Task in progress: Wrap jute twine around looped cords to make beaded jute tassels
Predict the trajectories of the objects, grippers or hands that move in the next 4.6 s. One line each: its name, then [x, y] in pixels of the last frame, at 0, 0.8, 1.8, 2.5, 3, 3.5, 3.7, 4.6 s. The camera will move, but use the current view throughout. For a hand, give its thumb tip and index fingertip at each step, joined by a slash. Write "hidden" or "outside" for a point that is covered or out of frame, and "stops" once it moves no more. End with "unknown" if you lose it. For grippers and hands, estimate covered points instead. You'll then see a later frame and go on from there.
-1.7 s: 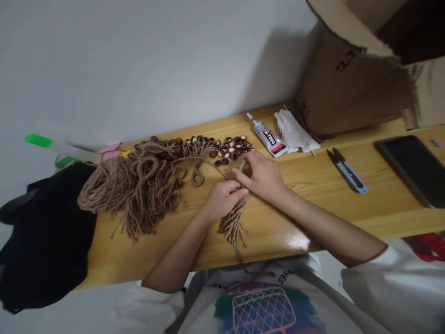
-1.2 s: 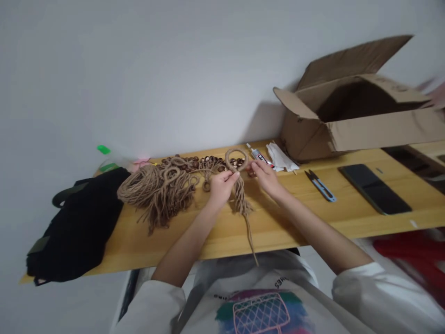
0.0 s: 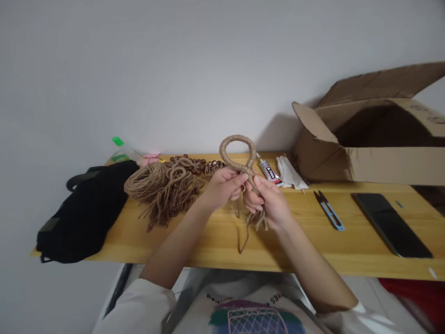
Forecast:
jute tassel with large wrapped loop: [247, 173] [253, 184] [255, 192] [256, 187] [261, 187] [256, 201] [247, 193] [247, 189]
left hand: [251, 176]/[246, 185] [263, 186]/[244, 202] [266, 201]/[258, 215] [261, 195]/[255, 204] [264, 186]/[261, 208] [256, 206]/[242, 225] [248, 196]/[242, 214] [249, 192]/[243, 195]
right hand: [255, 177]/[250, 191] [256, 182]/[255, 194] [255, 192]/[248, 196] [256, 185]/[257, 196] [263, 182]/[264, 198] [258, 199]/[258, 211] [247, 189]/[247, 199] [251, 187]/[245, 194]

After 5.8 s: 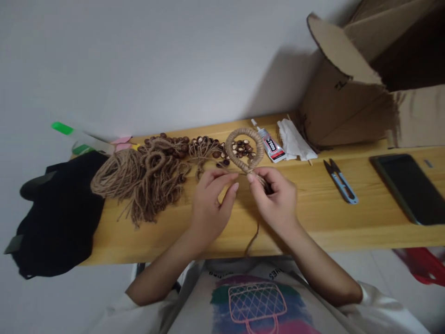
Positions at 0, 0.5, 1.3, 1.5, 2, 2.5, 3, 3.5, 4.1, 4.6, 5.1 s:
jute tassel with large wrapped loop: [249, 172] [244, 180] [236, 190] [233, 188] [222, 191] [228, 191] [234, 191] [235, 186] [236, 186] stops
left hand: [235, 184]/[239, 176] [255, 188]/[249, 181] [246, 195]/[238, 191] [240, 193]/[234, 188] [228, 194]/[228, 187] [234, 197]/[232, 188] [242, 195]/[241, 200] [244, 188]/[229, 187] [247, 189]/[235, 185] [242, 181]/[239, 181] [246, 182]/[242, 194]
right hand: [249, 178]/[249, 180] [245, 188]/[246, 182] [240, 197]/[241, 188] [239, 201]/[238, 186] [256, 202]/[251, 204] [249, 192]/[237, 189] [249, 189]/[252, 200] [245, 196]/[237, 200] [239, 197]/[240, 201] [234, 195]/[239, 195] unknown

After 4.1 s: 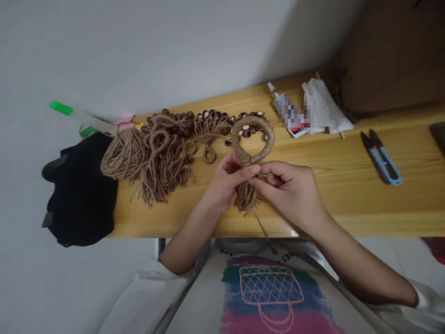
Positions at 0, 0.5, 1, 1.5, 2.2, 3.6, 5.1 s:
jute tassel with large wrapped loop: [249, 165] [252, 163] [252, 164] [259, 169] [258, 174] [247, 154] [248, 156]
left hand: [263, 168]/[248, 164] [257, 159]/[253, 160] [261, 161]/[255, 174] [260, 171]/[250, 184] [265, 183]/[249, 192] [256, 147]/[255, 154] [259, 155]/[255, 163]

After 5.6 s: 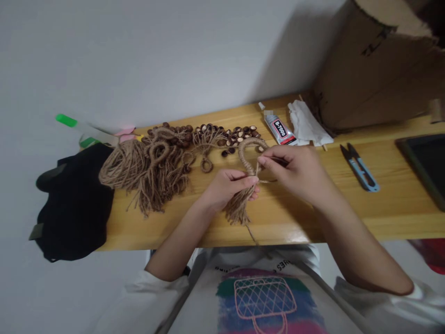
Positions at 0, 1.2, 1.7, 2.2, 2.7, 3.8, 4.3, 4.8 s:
jute tassel with large wrapped loop: [251, 175] [247, 170] [244, 164] [240, 164] [241, 166] [247, 184] [254, 190] [258, 197]
left hand: [264, 179]/[256, 186] [256, 167]/[252, 180] [253, 163]/[254, 166] [242, 163]/[251, 165] [240, 166]/[249, 171] [247, 196]/[246, 177] [254, 185]/[255, 188] [262, 191]/[257, 195]
right hand: [261, 159]/[260, 167] [259, 175]/[257, 180] [252, 177]/[246, 168] [246, 179]/[244, 167] [242, 176]/[248, 166] [259, 191]/[250, 187] [264, 193]/[260, 190] [268, 196]/[265, 197]

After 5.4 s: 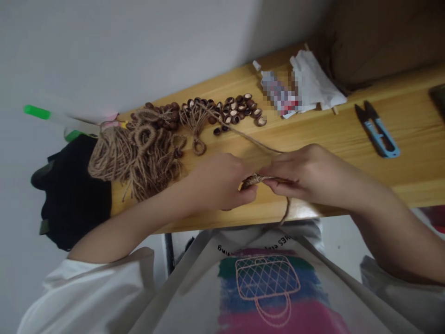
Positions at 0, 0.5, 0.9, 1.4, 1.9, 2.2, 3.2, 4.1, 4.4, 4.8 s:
jute tassel with large wrapped loop: [254, 179] [251, 180] [250, 182] [248, 147] [242, 141] [240, 143] [238, 143] [237, 141] stops
left hand: [253, 187]/[247, 186] [257, 182]/[243, 190] [256, 178]/[239, 190] [236, 148]/[242, 159] [242, 135]/[247, 164] [240, 137]/[241, 160] [235, 145]/[235, 161] [236, 147]/[236, 164] [238, 147]/[238, 165] [241, 145]/[239, 167]
right hand: [265, 179]/[265, 186] [265, 179]/[264, 180] [260, 181]/[259, 181] [251, 153]/[253, 154] [240, 145]/[244, 153] [238, 150]/[241, 154] [241, 147]/[242, 161] [232, 145]/[240, 150] [236, 140]/[243, 150] [234, 139]/[244, 149]

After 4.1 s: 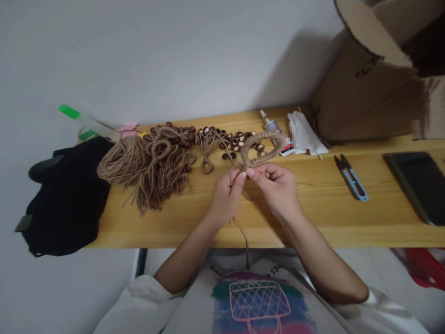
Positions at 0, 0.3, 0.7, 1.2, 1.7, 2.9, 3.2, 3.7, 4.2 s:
left hand: [246, 173]/[242, 187] [246, 173]/[244, 188] [250, 172]/[245, 189] [246, 177]/[243, 189] [249, 178]/[249, 188] [240, 165]/[239, 163] [252, 178]/[246, 183] [251, 179]/[245, 180] [252, 176]/[242, 185]
right hand: [244, 171]/[248, 175] [247, 167]/[251, 176] [246, 167]/[251, 175] [244, 170]/[249, 177] [248, 167]/[252, 177] [247, 172]/[256, 180] [246, 178]/[255, 184] [249, 175]/[253, 184] [246, 175]/[250, 182]

